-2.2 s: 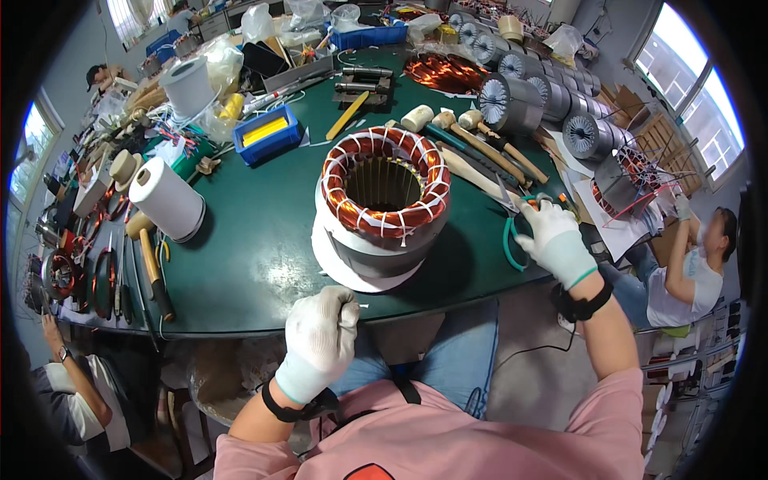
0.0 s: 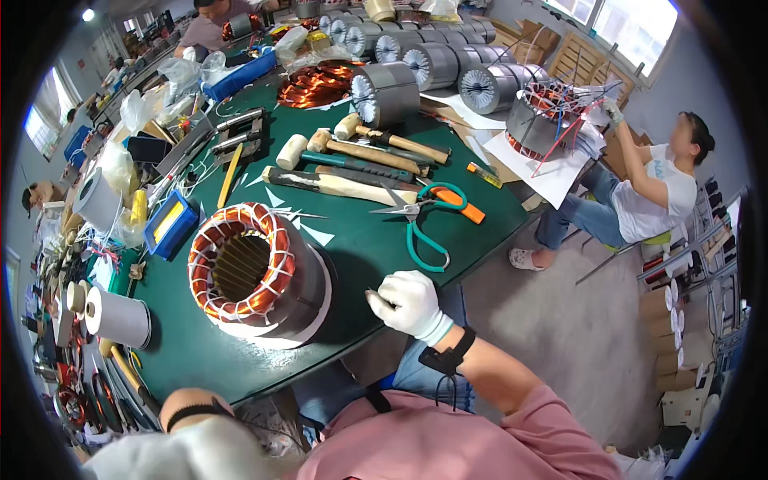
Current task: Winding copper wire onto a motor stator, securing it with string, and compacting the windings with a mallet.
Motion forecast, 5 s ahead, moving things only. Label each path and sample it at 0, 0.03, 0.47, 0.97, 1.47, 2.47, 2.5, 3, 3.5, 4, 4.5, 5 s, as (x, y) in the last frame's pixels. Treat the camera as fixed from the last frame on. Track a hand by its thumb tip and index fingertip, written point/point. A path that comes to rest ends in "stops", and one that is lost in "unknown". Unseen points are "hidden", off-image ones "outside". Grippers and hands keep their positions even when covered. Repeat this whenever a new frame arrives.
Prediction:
yellow lighter with orange top: (484, 175) (484, 175) (484, 175) (433, 194) (400, 207) (286, 339) (286, 339) (288, 339) (292, 337) (291, 333) (344, 214) (337, 209)
left hand: (196, 445)/(197, 410) (207, 465)/(203, 429) outside unknown
right hand: (371, 293)/(390, 304) (371, 294)/(389, 304) (370, 295)/(391, 306) (449, 189)/(452, 187) (420, 206)/(418, 195) (297, 311)/(297, 358) (297, 311)/(296, 358) (295, 307)/(290, 355) (295, 304)/(290, 355) (290, 304)/(290, 354) (352, 234)/(358, 204) (340, 327)/(345, 266)

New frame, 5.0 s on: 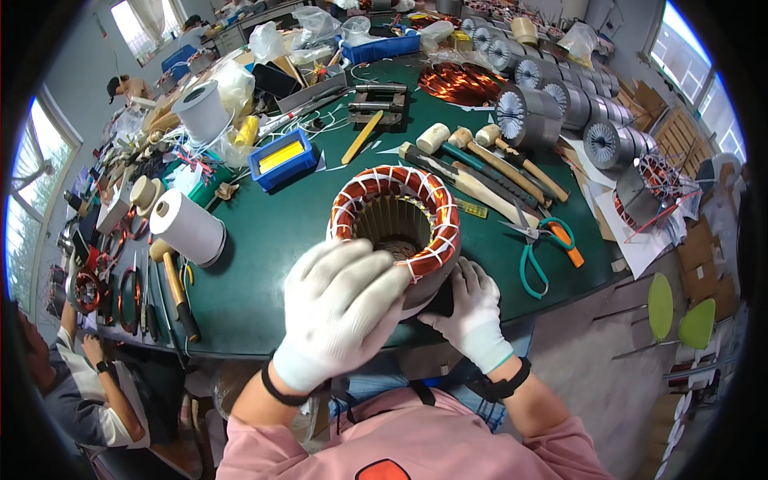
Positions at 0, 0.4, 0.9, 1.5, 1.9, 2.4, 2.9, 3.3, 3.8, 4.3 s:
motor stator with copper windings: (394, 238) (400, 230) (403, 233) (401, 268) (365, 244) (342, 211) (420, 226) (395, 236) (392, 200) (396, 190)
left hand: (391, 295)/(399, 267) (423, 284)/(413, 256) (423, 272)/(405, 249) (461, 306)/(428, 270) (400, 254)/(370, 231) (330, 180)/(311, 190) (386, 309)/(400, 293) (324, 266)/(333, 250) (381, 239)/(392, 190) (315, 150)/(255, 143)
right hand: (428, 317)/(457, 262) (429, 319)/(460, 270) (467, 311)/(472, 277) (461, 287)/(450, 282) (450, 279)/(444, 276) (424, 226)/(402, 238) (391, 217)/(416, 202) (375, 289)/(378, 264) (450, 272)/(459, 196) (427, 155)/(410, 152)

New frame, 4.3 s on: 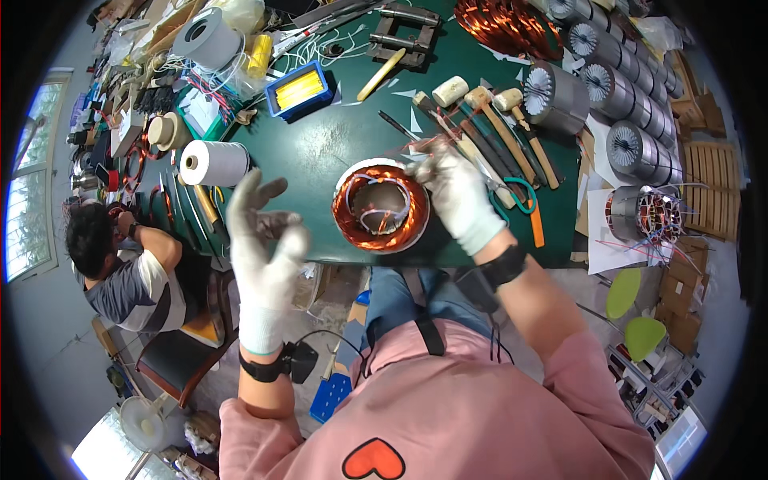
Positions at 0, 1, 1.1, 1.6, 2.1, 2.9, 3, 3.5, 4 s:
long wooden stick with black-taped grip: (462, 140) (462, 140) (462, 140) (462, 140) (465, 135) (510, 160) (574, 9) hidden hidden
left hand: (325, 233)/(276, 177) (119, 254)/(121, 236) (324, 246)/(322, 203) (411, 242)/(403, 213) (401, 241)/(394, 230) (436, 231)/(406, 201) (440, 216)/(401, 196) (432, 222)/(400, 210) (440, 220)/(411, 212)
right hand: (421, 158)/(406, 153) (626, 219)/(617, 209) (554, 203)/(553, 194) (520, 174)/(524, 158) (455, 137)/(466, 125) (556, 207)/(548, 191) (611, 129)/(603, 122) (583, 75)/(578, 68) (461, 205)/(450, 182)

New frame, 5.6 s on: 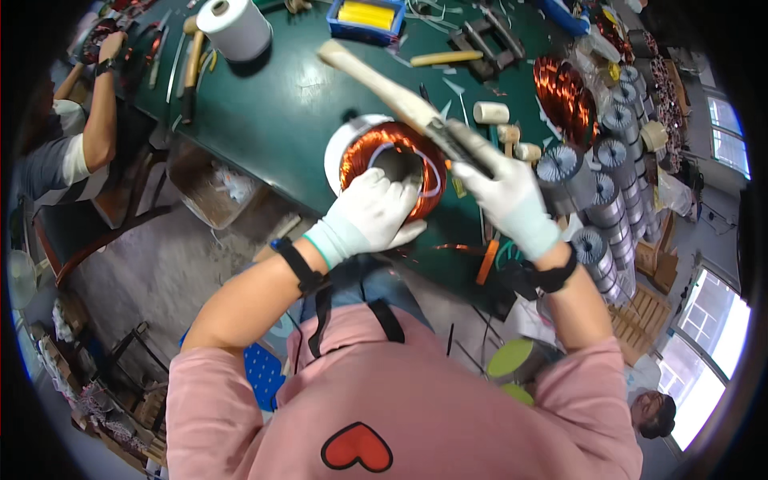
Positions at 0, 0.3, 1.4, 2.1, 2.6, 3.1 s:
motor stator with copper windings: (391, 170) (395, 173) (383, 169) (376, 170) (377, 166) (385, 164)
long wooden stick with black-taped grip: (406, 106) (420, 111) (397, 119) (508, 155) (485, 151) (485, 151)
wooden-handled mallet with worn head: (509, 151) (509, 151) (509, 151) (509, 151) (509, 151) (532, 153)
left hand: (418, 227)/(413, 189) (430, 226)/(419, 192) (417, 218)/(399, 195) (410, 215)/(394, 194) (401, 211)/(392, 187) (398, 253)/(407, 219)
right hand: (460, 170)/(458, 136) (458, 191)/(461, 158) (453, 195)/(458, 162) (487, 206)/(503, 191) (510, 212)/(516, 200) (524, 193)/(524, 188)

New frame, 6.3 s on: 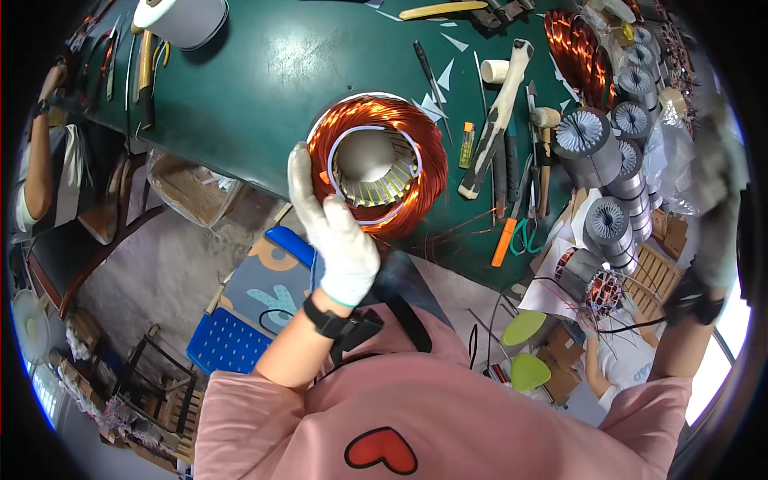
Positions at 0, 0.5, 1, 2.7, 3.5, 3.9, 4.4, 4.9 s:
wooden-handled mallet with worn head: hidden hidden (429, 204) hidden hidden (714, 129) (592, 165) (446, 212)
left hand: (319, 193)/(293, 151) (325, 195)/(294, 145) (306, 192)/(294, 143) (329, 196)/(295, 153) (333, 189)/(309, 144) (324, 179)/(301, 135) (329, 168)/(307, 121) (321, 154)/(311, 115)
right hand: (705, 188)/(693, 167) (686, 190)/(676, 159) (587, 164)/(575, 146) (719, 183)/(720, 152) (736, 189)/(728, 159) (700, 217)/(681, 194) (669, 226)/(657, 194) (547, 297)/(543, 274)

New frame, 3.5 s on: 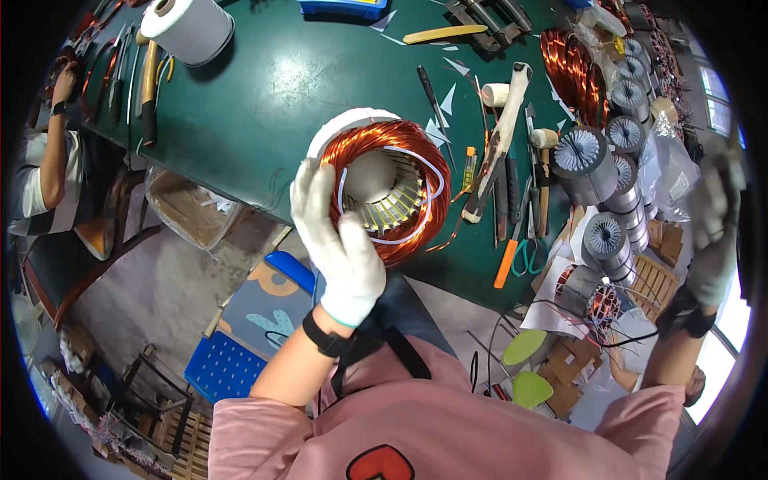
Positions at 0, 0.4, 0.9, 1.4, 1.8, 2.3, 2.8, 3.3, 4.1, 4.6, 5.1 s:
motor stator with copper windings: (383, 188) (381, 184) (389, 179) (398, 181) (397, 181) (384, 188) (398, 188) (372, 182) (393, 185) stops
long wooden stick with black-taped grip: (499, 143) (499, 143) (499, 143) (499, 143) (499, 143) (499, 143) (499, 143) (499, 143) (499, 143) (499, 143) (476, 144)
wooden-handled mallet with worn head: hidden (702, 136) (596, 181) (452, 235) (447, 228) (476, 196) (529, 186) (562, 115) stops
left hand: (346, 213)/(321, 167) (336, 203)/(313, 158) (343, 192)/(321, 145) (335, 178)/(323, 138) (341, 186)/(330, 142) (351, 203)/(330, 156) (390, 256)/(402, 227) (341, 238)/(315, 186) (408, 331)/(421, 260) (524, 255)/(496, 249) (162, 88)/(191, 40)
right hand: (725, 189)/(716, 162) (692, 221)/(674, 202) (663, 233)/(650, 204) (551, 312)/(545, 290) (563, 287)/(565, 274) (585, 269)/(588, 241) (542, 272)/(548, 252) (447, 240)/(446, 214) (576, 207)/(555, 224) (582, 229)/(567, 212) (455, 176)/(462, 158)

